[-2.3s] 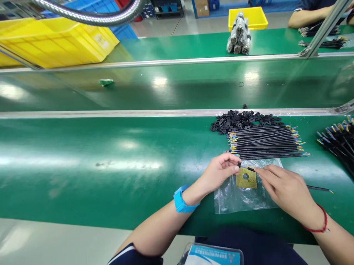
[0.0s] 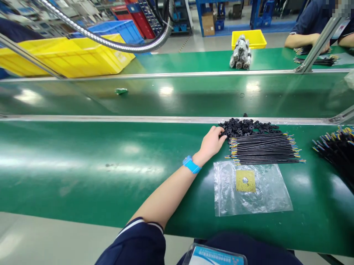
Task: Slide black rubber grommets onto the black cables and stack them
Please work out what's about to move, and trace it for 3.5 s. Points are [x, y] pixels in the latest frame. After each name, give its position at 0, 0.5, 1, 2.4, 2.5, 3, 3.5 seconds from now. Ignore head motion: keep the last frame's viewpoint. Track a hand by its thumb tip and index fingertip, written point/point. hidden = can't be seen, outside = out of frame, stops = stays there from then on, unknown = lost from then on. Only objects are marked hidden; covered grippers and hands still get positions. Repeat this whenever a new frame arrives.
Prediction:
black cable with colored wire ends: [265, 161] [266, 161] [279, 171] [271, 184] [271, 188] [269, 185] [267, 193]
black rubber grommet: [222, 132] [222, 139] [228, 158] [238, 167] [240, 169] [240, 173] [245, 176]
left hand: [224, 137]/[225, 135] [222, 143]/[223, 140] [231, 161]/[231, 157] [236, 169]/[241, 164] [239, 171]/[240, 165] [244, 176]/[239, 173] [242, 180]/[246, 174]

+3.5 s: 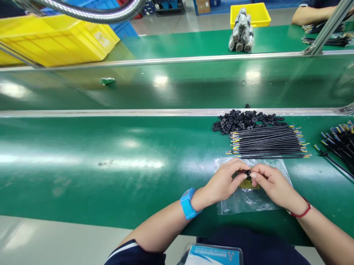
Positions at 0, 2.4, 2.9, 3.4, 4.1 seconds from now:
right hand: [251, 175]/[253, 184] [329, 133]/[332, 119] outside [331, 158]/[327, 159] [256, 146]/[254, 148]

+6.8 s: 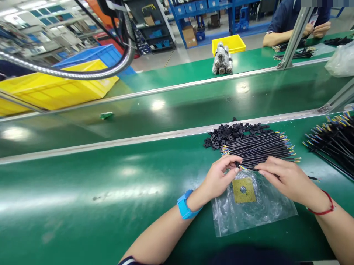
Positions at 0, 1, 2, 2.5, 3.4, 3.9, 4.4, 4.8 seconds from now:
black cable with colored wire ends: [279, 172] [282, 174] [277, 181] [273, 174] [274, 188] hidden hidden hidden
black rubber grommet: [237, 164] [237, 171] [243, 174] [251, 171] [250, 183] hidden hidden hidden
left hand: [237, 170]/[242, 162] [238, 175]/[245, 168] [243, 175]/[245, 173] [246, 174]/[246, 167] [251, 189]/[253, 185] [205, 144]/[208, 141] [218, 146]/[219, 144] [214, 150]/[215, 145]
right hand: [263, 172]/[254, 170] [260, 170]/[257, 170] [253, 177]/[255, 187] [255, 175]/[252, 176] [251, 186]/[259, 201] unknown

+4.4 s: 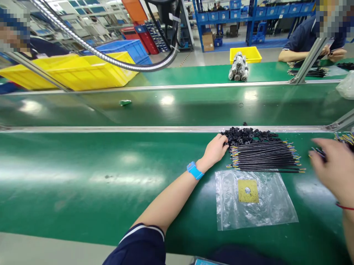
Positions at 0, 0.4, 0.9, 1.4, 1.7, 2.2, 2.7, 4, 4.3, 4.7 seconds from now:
black cable with colored wire ends: [266, 170] [266, 169] [293, 197] [286, 180] [284, 170] [279, 177] [282, 185] hidden hidden hidden
black rubber grommet: [226, 140] [223, 145] [223, 162] [237, 157] [249, 156] [250, 160] [255, 171] hidden hidden hidden
black rubber grommet: hidden hidden hidden hidden hidden hidden hidden hidden [222, 142] [225, 151]
left hand: [226, 146]/[228, 144] [222, 149]/[224, 144] [221, 166]/[224, 166] [238, 159]/[240, 156] [252, 158]/[253, 153] [255, 166]/[251, 160] [258, 175]/[254, 174] [222, 148]/[226, 146] [222, 149]/[225, 148] [225, 155]/[227, 153]
right hand: [310, 156]/[305, 147] [252, 169]/[254, 172] [271, 192]/[262, 190] [267, 174]/[259, 171] [274, 165]/[266, 162] [265, 171]/[258, 168] [263, 175]/[266, 188] unknown

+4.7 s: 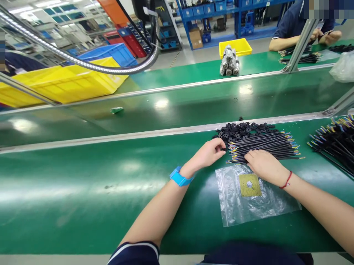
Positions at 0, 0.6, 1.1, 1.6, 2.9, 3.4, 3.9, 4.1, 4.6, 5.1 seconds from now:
black cable with colored wire ends: [265, 160] [293, 180] [290, 182] [286, 179] [279, 175] outside outside hidden hidden hidden
black rubber grommet: [223, 148] [235, 147] [245, 158] [246, 160] [255, 168] [330, 132] outside hidden hidden hidden
black cable with colored wire ends: hidden hidden hidden hidden hidden hidden hidden [262, 163] [269, 162] [297, 187]
black rubber grommet: hidden hidden hidden hidden hidden hidden hidden [218, 134] [220, 138] [225, 163]
left hand: [224, 152]/[225, 149] [236, 150]/[236, 146] [246, 162]/[246, 158] [248, 163]/[247, 159] [254, 171]/[250, 168] [238, 150]/[236, 149] [226, 138]/[224, 138] [217, 136]/[218, 136] [220, 141]/[220, 142] [226, 169]/[226, 170]
right hand: [249, 162]/[249, 163] [268, 174]/[258, 170] [270, 174]/[261, 171] [267, 173]/[257, 169] [262, 171]/[258, 171] [328, 140]/[326, 136] [353, 137]/[349, 129] [276, 163]/[271, 161] [266, 163]/[264, 164] [276, 182]/[264, 179]

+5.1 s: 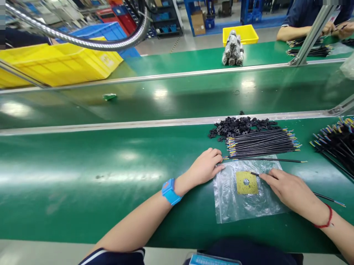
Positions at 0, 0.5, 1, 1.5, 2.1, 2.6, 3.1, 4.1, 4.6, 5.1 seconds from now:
black cable with colored wire ends: [296, 188] [287, 171] [289, 162] [292, 166] [281, 170] [283, 172] [286, 180] [279, 173] hidden hidden
black rubber grommet: [222, 159] [230, 151] [245, 148] [246, 153] [247, 159] [251, 162] [255, 171] [259, 169] hidden hidden
left hand: [224, 165]/[223, 166] [230, 155]/[231, 150] [248, 152]/[245, 146] [248, 158]/[246, 151] [249, 161]/[247, 155] [255, 168]/[247, 163] [256, 176]/[251, 175] [259, 172]/[258, 169] [223, 134]/[225, 130] [221, 141]/[222, 140]
right hand: [275, 181]/[262, 178] [271, 169]/[258, 163] [272, 162]/[262, 155] [271, 163]/[262, 158] [266, 166]/[256, 163] [265, 169]/[261, 173] [262, 171]/[262, 181] [264, 173]/[264, 181] unknown

